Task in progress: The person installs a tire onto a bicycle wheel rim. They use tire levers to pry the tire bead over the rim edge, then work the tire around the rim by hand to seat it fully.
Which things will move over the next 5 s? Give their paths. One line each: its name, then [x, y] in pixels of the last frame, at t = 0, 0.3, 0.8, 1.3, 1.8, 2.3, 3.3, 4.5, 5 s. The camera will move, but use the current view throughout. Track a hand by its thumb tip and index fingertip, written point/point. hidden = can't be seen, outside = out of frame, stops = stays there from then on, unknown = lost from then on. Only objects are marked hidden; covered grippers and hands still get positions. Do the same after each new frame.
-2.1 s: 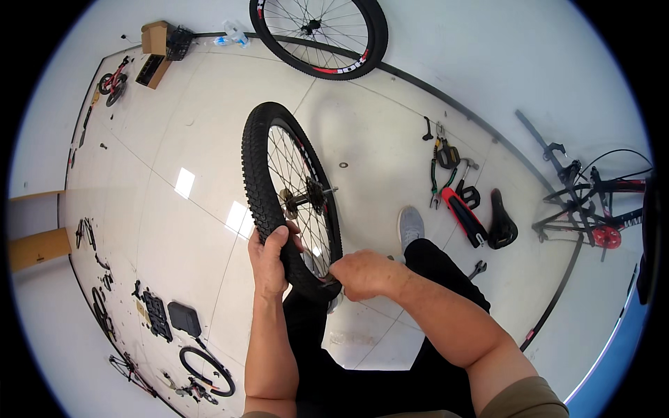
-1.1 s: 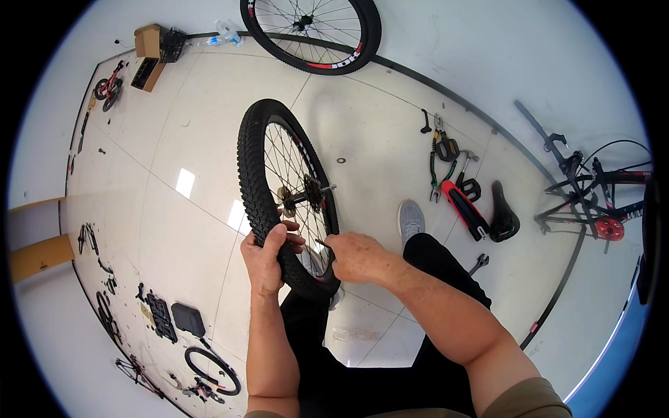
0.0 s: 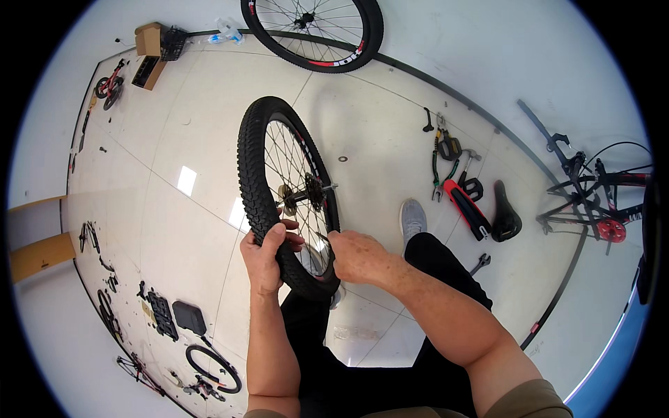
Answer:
bicycle rear wheel with black tire and gold hub: [290, 195] [290, 196] [290, 197] [290, 197] [290, 197] [291, 196] [290, 197] [292, 195] [342, 193]
gray-handled screwdriver: [324, 238] [322, 242] [322, 240] [322, 244] [322, 243] [323, 243] [323, 241] [347, 208] [369, 175]
left hand: [280, 223]/[281, 213] [280, 223]/[282, 213] [280, 224]/[282, 213] [280, 223]/[281, 213] [281, 224]/[281, 213] [280, 224]/[282, 213] [280, 223]/[282, 212] [285, 219]/[285, 210] [377, 215]/[386, 206]
right hand: [345, 259]/[340, 250] [342, 261]/[334, 249] [343, 260]/[339, 247] [344, 261]/[343, 253] [346, 262]/[342, 253] [347, 261]/[343, 253] [347, 260]/[344, 252] [343, 219]/[347, 213] [397, 150]/[376, 156]

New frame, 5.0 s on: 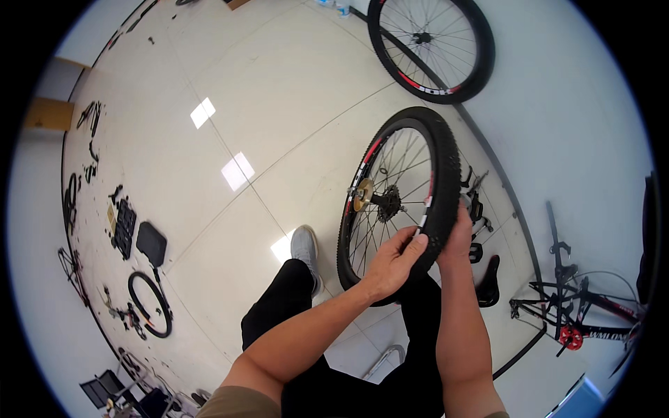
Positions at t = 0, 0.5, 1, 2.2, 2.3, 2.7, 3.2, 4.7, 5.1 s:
bicycle rear wheel with black tire and gold hub: [395, 203] [390, 207] [380, 204] [384, 206] stops
gray-handled screwdriver: [429, 200] [474, 180] [462, 184] [450, 194] [449, 194] [451, 195] [452, 198] [448, 195] [452, 193]
left hand: [422, 236]/[424, 233] [432, 247]/[423, 246] [429, 243]/[405, 231] [408, 223]/[410, 226] [406, 222]/[406, 227] [408, 224]/[402, 222] [410, 226]/[409, 227] [409, 232]/[406, 229] [419, 233]/[410, 221]
right hand: [459, 192]/[439, 188] [460, 183]/[434, 183] [444, 180]/[423, 183] [427, 193]/[421, 192] [424, 194]/[417, 194] [426, 194]/[418, 194] [430, 199]/[414, 192] [429, 200]/[408, 193] [431, 193]/[418, 191]

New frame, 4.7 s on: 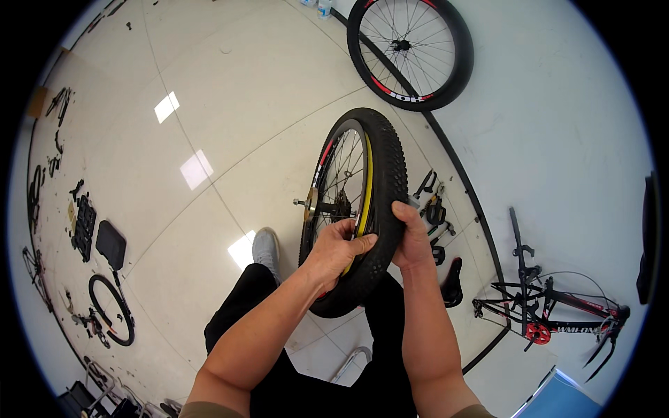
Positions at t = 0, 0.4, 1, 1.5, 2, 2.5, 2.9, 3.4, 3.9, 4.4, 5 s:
bicycle rear wheel with black tire and gold hub: [351, 210] [354, 210] [350, 212] [350, 211] [358, 186] [356, 189] [356, 189] [354, 188] [339, 200] [326, 219] [343, 204]
gray-handled screwdriver: [416, 200] [419, 198] [430, 190] [428, 190] [435, 196] [440, 192] [438, 190] [434, 189] [376, 254] [373, 271] [425, 198]
left hand: [375, 236]/[372, 233] [386, 237]/[376, 225] [401, 258]/[382, 237] [399, 277]/[375, 234] [390, 274]/[378, 225] [391, 270]/[381, 223] [395, 267]/[377, 218] [387, 256]/[372, 216] [335, 180]/[336, 175] [350, 192]/[343, 188] [388, 259]/[370, 219]
right hand: [397, 204]/[375, 197] [399, 198]/[385, 195] [417, 189]/[392, 195] [415, 196]/[384, 196] [411, 197]/[391, 194] [416, 194]/[395, 193] [414, 192]/[389, 191] [409, 188]/[388, 189] [358, 262]/[341, 238] [360, 296]/[355, 275] [413, 204]/[382, 194]

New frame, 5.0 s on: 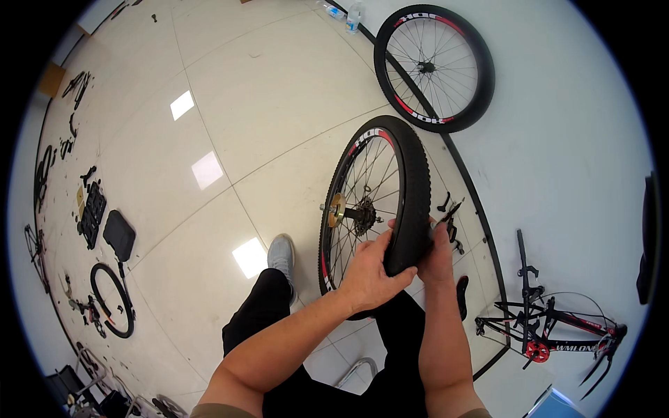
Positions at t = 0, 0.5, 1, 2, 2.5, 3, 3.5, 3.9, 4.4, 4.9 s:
gray-handled screwdriver: [447, 216] [439, 223] [427, 234] [440, 218] [448, 211] [457, 209] [459, 209] [459, 207] [456, 208] [450, 212]
left hand: [410, 271]/[395, 233] [410, 243]/[389, 250] [406, 228]/[382, 209] [410, 237]/[383, 209] [427, 257]/[391, 215] [431, 263]/[402, 221] [435, 274]/[405, 220] [435, 274]/[404, 218] [430, 267]/[398, 218] [426, 265]/[397, 217]
right hand: [437, 221]/[407, 210] [422, 231]/[399, 218] [407, 243]/[392, 223] [419, 226]/[394, 215] [431, 212]/[405, 213] [437, 209]/[415, 215] [438, 207]/[417, 215] [440, 205]/[416, 215] [437, 206]/[416, 215] [432, 207]/[414, 213]

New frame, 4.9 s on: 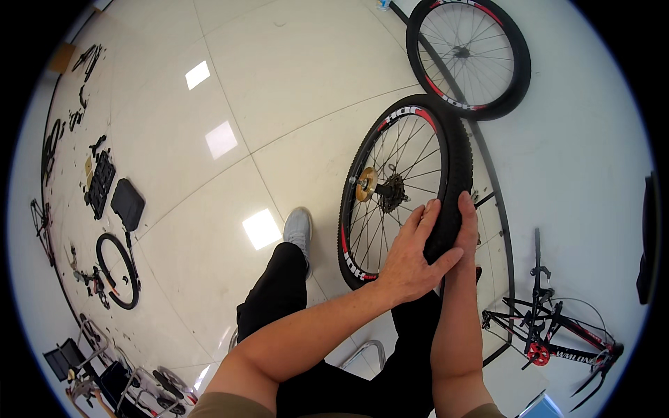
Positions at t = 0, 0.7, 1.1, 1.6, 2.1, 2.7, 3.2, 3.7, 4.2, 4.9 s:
bicycle rear wheel with black tire and gold hub: [402, 192] [408, 194] [408, 194] [392, 211] [385, 218] [402, 174] [403, 185] [404, 189] [406, 190] [384, 212]
gray-handled screwdriver: [482, 202] [467, 208] [465, 209] [434, 251] [451, 252] [452, 230] [464, 210] [467, 207] [466, 209] [417, 265]
left hand: [456, 253]/[430, 200] [443, 244]/[412, 197] [440, 232]/[413, 194] [419, 178]/[399, 174] [432, 192]/[418, 191] [434, 235]/[421, 200] [449, 235]/[418, 221] [442, 242]/[415, 231] [438, 233]/[410, 232] [418, 177]/[408, 177]
right hand: [464, 194]/[445, 198] [451, 193]/[438, 191] [449, 196]/[435, 192] [415, 286]/[392, 244] [435, 276]/[423, 253] [468, 212]/[441, 194] [459, 212]/[432, 195] [452, 208]/[427, 201] [450, 210]/[426, 203] [406, 293]/[398, 267]

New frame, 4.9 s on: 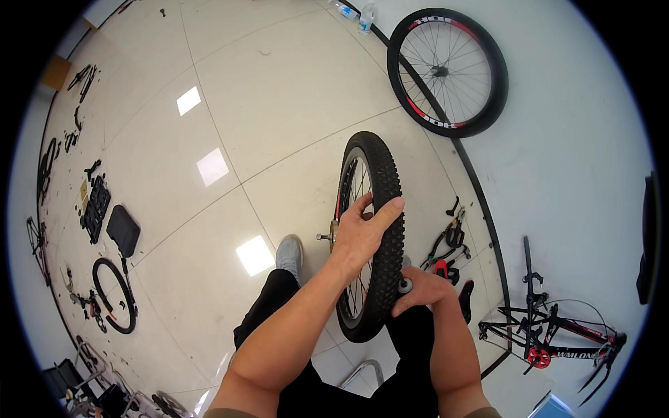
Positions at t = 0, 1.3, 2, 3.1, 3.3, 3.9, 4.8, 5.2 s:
bicycle rear wheel with black tire and gold hub: [369, 236] [394, 212] [397, 214] [392, 208] [435, 218] [562, 303] [563, 300] [556, 303]
gray-handled screwdriver: [405, 284] [462, 222] [483, 220] [466, 220] [556, 221] hidden hidden hidden
left hand: [398, 201]/[390, 201] [418, 281]/[392, 224] [419, 286]/[409, 252] [377, 248]/[378, 236] [353, 217]/[334, 208] [426, 239]/[431, 247] [435, 200]/[439, 218] [416, 186]/[428, 214]
right hand: [395, 311]/[386, 287] [452, 224]/[420, 211] [472, 213]/[441, 202] [438, 216]/[429, 210] [532, 212]/[502, 199] unknown

